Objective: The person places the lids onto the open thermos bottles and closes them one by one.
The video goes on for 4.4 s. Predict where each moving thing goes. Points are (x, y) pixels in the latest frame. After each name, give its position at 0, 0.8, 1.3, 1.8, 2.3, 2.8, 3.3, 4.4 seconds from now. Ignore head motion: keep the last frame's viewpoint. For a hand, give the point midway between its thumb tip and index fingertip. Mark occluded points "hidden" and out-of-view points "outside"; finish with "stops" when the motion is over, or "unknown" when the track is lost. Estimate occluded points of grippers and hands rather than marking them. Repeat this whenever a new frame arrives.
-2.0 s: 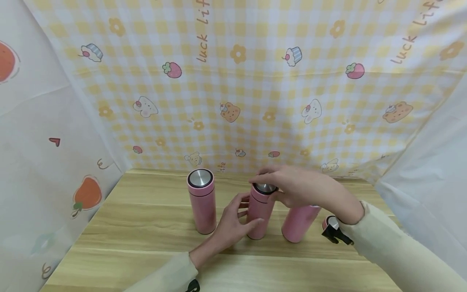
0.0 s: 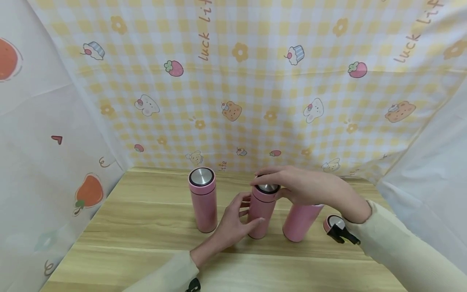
left hand: (257, 207) (258, 207) (253, 211) (247, 224) (272, 244) (287, 237) (294, 224) (305, 208)
right hand: (264, 192) (263, 192) (272, 186) (310, 177) (329, 184) (328, 204) (328, 218) (330, 228)

